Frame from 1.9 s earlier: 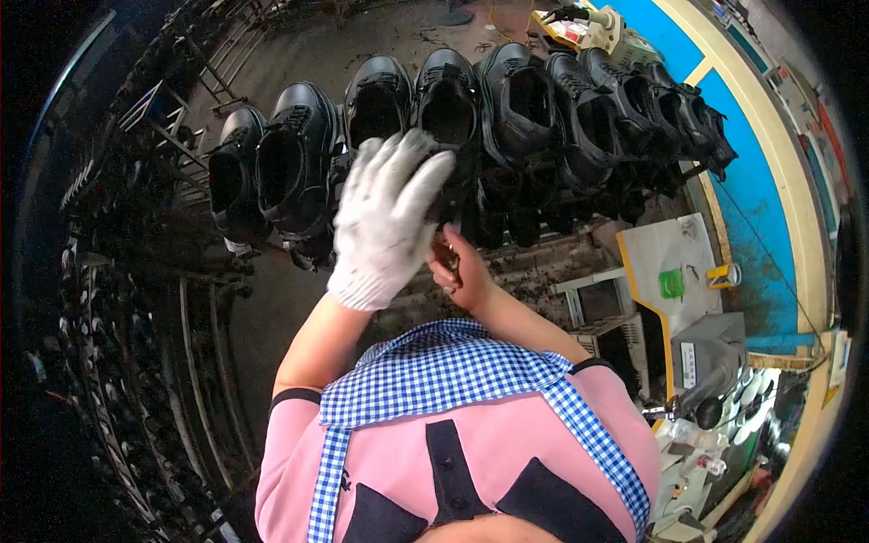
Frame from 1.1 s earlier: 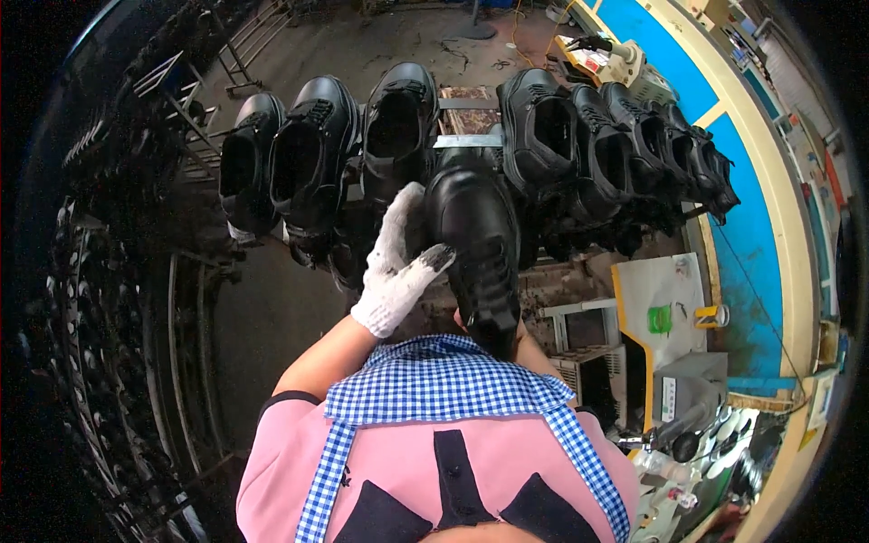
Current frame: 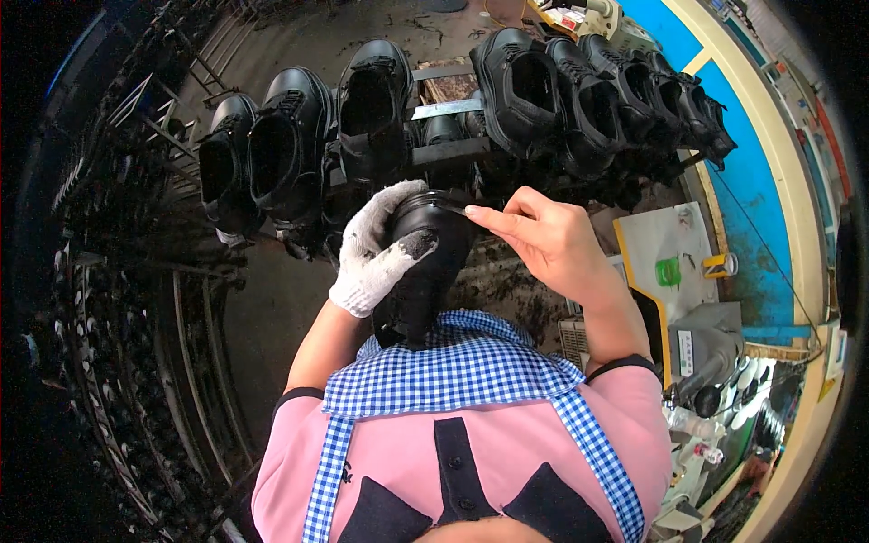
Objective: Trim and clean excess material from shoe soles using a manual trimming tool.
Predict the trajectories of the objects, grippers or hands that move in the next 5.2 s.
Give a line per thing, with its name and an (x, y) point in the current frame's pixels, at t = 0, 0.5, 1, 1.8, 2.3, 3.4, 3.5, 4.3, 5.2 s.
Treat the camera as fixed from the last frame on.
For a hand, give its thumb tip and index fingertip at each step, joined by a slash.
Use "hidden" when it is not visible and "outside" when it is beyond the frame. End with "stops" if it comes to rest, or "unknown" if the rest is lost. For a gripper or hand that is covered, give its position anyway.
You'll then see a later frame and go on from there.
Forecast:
black lace-up shoe: (424, 265) (423, 267) (413, 236) (449, 98) (439, 105) stops
black lace-up shoe: (517, 92) (517, 92) (517, 92) (517, 92) (514, 76) (506, 90) (506, 92) (528, 152) (531, 265)
slim metal trimming tool: (459, 209) (457, 210) (514, 189) (491, 202) (575, 193) (609, 160) (608, 161) hidden (592, 236)
left hand: (433, 245)/(418, 187) (430, 248)/(416, 189) (385, 203)/(369, 149) (431, 170)/(453, 120) (525, 143)/(555, 110) (508, 149)/(520, 117) (513, 154)/(530, 123) (551, 268)/(571, 239) (545, 237)/(543, 189)
right hand: (504, 231)/(474, 210) (516, 232)/(480, 213) (512, 247)/(505, 206) (471, 203)/(447, 210) (552, 193)/(540, 174) (582, 149)/(562, 161) (577, 153)/(563, 166) (562, 225)/(533, 213) (601, 266)/(601, 239)

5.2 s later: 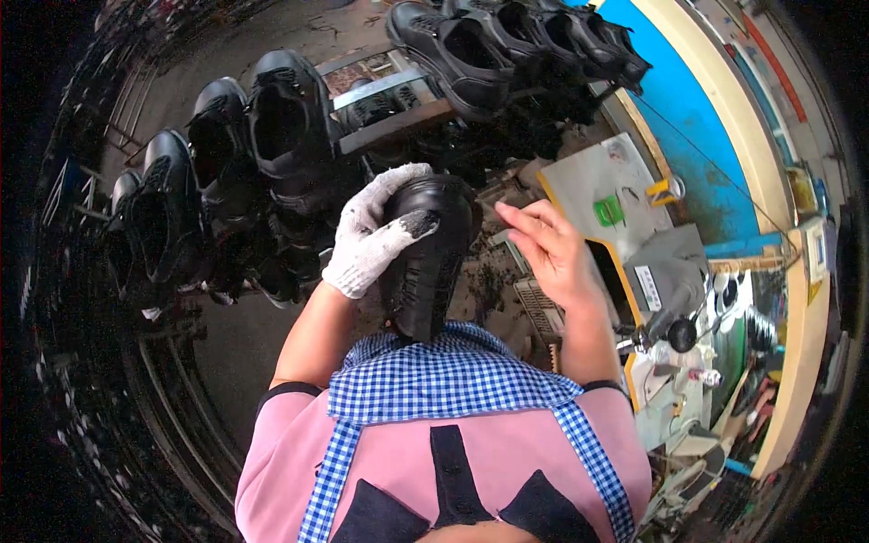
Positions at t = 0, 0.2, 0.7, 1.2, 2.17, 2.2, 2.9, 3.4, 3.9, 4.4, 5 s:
black lace-up shoe: (429, 255) (440, 271) (431, 274) (425, 270) (424, 277) (425, 277) (497, 221) (530, 251) (470, 259) (458, 276) (487, 200)
slim metal trimming tool: (492, 206) (475, 227) (464, 220) (459, 211) (459, 210) (461, 206) (583, 272) (584, 266) (494, 295) (493, 315) (512, 273)
left hand: (431, 225)/(423, 173) (445, 243)/(441, 187) (438, 250)/(435, 192) (435, 246)/(430, 189) (429, 256)/(430, 195) (428, 256)/(429, 195) (392, 152)/(420, 145) (433, 223)/(428, 193) (472, 290)/(485, 260) (469, 308)/(481, 277) (504, 320)/(516, 287)
right hand: (511, 235)/(500, 207) (520, 247)/(494, 225) (513, 242)/(484, 219) (515, 233)/(480, 211) (516, 232)/(481, 213) (516, 229)/(485, 209) (525, 302)/(583, 238) (524, 296)/(565, 232) (508, 284)/(512, 262) (526, 284)/(529, 275) (517, 288)/(506, 250)

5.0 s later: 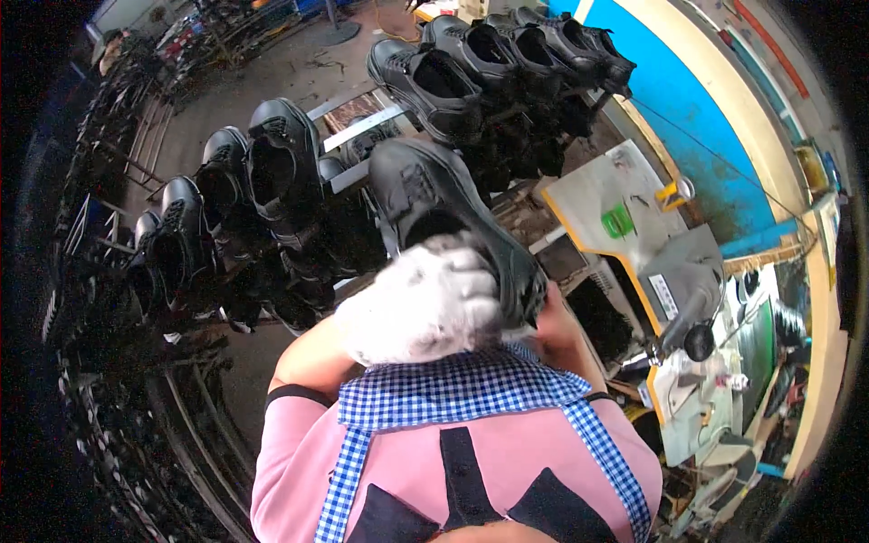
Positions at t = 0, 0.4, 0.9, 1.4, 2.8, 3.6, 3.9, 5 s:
black lace-up shoe: (451, 224) (411, 156) (421, 152) (417, 153) (403, 149) (394, 146) (390, 147) (398, 128)
slim metal trimming tool: (488, 292) (496, 261) (507, 220) (560, 170) (467, 221) (449, 204) (485, 177) (474, 236)
left hand: (475, 338)/(484, 306) (453, 212)/(448, 174) (465, 192)/(462, 168) (460, 185)/(458, 158) (417, 192)/(419, 159) (407, 195)/(408, 158) (398, 188)/(396, 153) (390, 217)/(381, 182)
right hand: (502, 306)/(489, 270) (488, 223)/(496, 202) (498, 187)/(503, 172) (507, 174)/(506, 177) (472, 210)/(485, 201) (461, 211)/(477, 201) (456, 192)/(460, 190) (463, 260)/(466, 256)

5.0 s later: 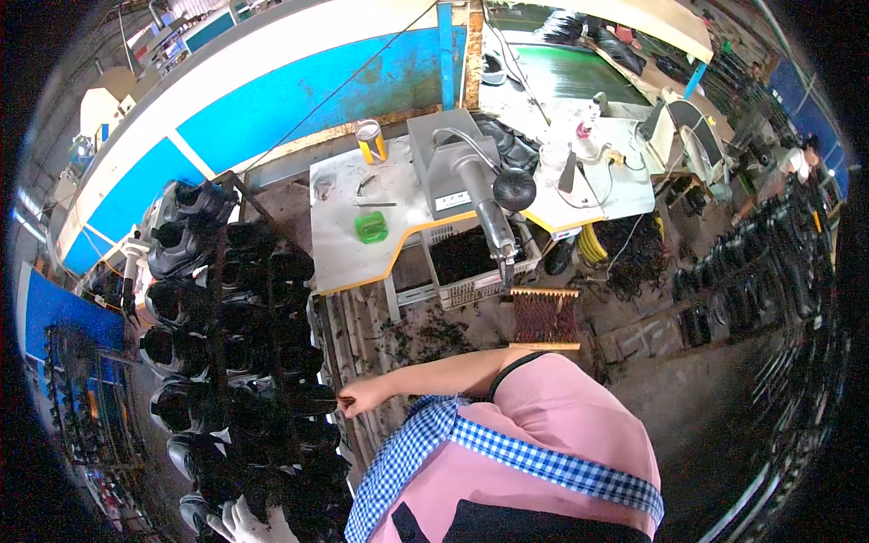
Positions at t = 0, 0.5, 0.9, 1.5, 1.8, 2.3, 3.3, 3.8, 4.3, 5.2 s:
black lace-up shoe: (210, 468) (201, 484) (196, 470) stops
black lace-up shoe: (194, 407) (194, 407) (194, 407) (192, 393) (195, 398) (196, 400) (193, 398) (232, 388) (303, 406) (321, 441)
slim metal trimming tool: (330, 400) (327, 401) (323, 395) (332, 367) (284, 363) (231, 358) (241, 350) hidden hidden (270, 427)
left hand: (273, 502)/(246, 498) (245, 513)/(217, 511) (213, 493)/(178, 483) (216, 415)/(188, 398) (214, 423)/(197, 413) (207, 422)/(196, 413) (211, 421)/(201, 413) (292, 427)/(271, 415) (248, 447)/(224, 449) (286, 444)/(256, 422)
right hand: (348, 419)/(347, 412) (343, 421)/(343, 415) (338, 415)/(338, 408) (338, 389)/(342, 390) (284, 394)/(287, 390) (238, 391)/(241, 384) (246, 382)/(248, 378) (271, 357)/(265, 387) (330, 366)/(339, 374) (292, 398)/(265, 422)

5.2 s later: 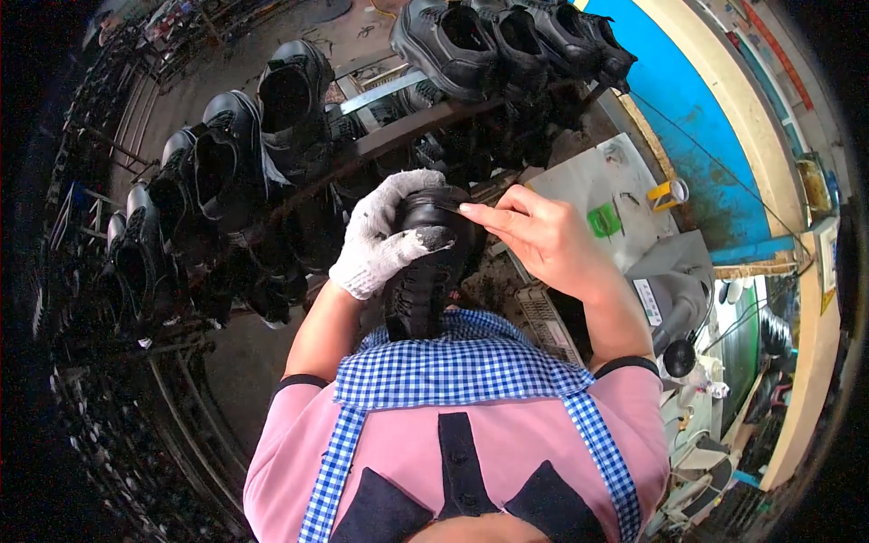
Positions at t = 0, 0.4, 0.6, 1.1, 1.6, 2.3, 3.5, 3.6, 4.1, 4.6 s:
black lace-up shoe: (428, 261) (433, 267) (435, 268) (440, 269) (432, 191) (386, 69) (385, 76) stops
black lace-up shoe: (445, 48) (445, 48) (445, 48) (445, 48) (445, 48) (445, 48) (502, 223) (505, 223) (531, 237) (533, 232)
slim metal trimming tool: (452, 209) (465, 219) (467, 218) (486, 200) (486, 182) (486, 166) hidden hidden (622, 244) (608, 256)
left hand: (445, 240)/(434, 181) (448, 247)/(439, 187) (450, 247)/(440, 191) (455, 253)/(445, 192) (415, 140)/(368, 87) (414, 130)/(428, 71) (489, 193)/(463, 150) (487, 196)/(462, 152) (443, 204)/(443, 187) (533, 244)/(547, 231)
right hand: (502, 229)/(467, 206) (518, 237)/(484, 218) (519, 239)/(486, 220) (523, 230)/(503, 202) (474, 263)/(462, 244) (463, 167)/(445, 173) (551, 242)/(516, 242) (555, 243)/(521, 242) (565, 274)/(590, 219) (555, 253)/(588, 217)

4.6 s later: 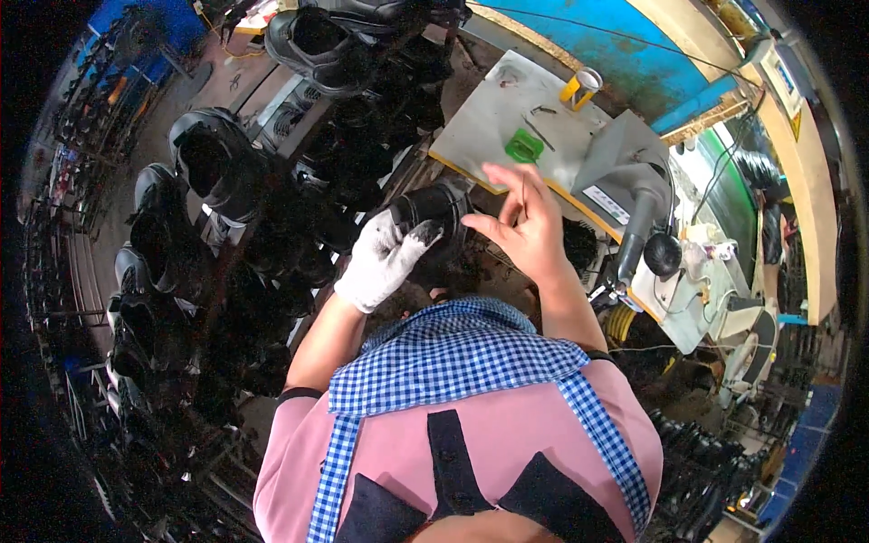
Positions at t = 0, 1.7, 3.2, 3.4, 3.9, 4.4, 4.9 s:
black lace-up shoe: (424, 224) (316, 121) (280, 99) stops
black lace-up shoe: (320, 52) (320, 52) (506, 153) (520, 171) (482, 159) (489, 198) (441, 223)
slim metal trimming tool: (523, 201) hidden (555, 170) (585, 188) (559, 185) (532, 183) (504, 182)
left hand: (432, 234)/(443, 210) (371, 215)/(366, 165) (524, 168)/(537, 141) (528, 175)/(544, 154) (526, 255)/(520, 249) (462, 168)/(431, 116) (459, 200)/(446, 136)
right hand: (465, 225)/(481, 172) (399, 161)/(366, 175) (559, 159)/(567, 143) (558, 181)/(581, 160) (554, 203)/(515, 201) (531, 213)/(501, 210) (509, 197)/(504, 143)

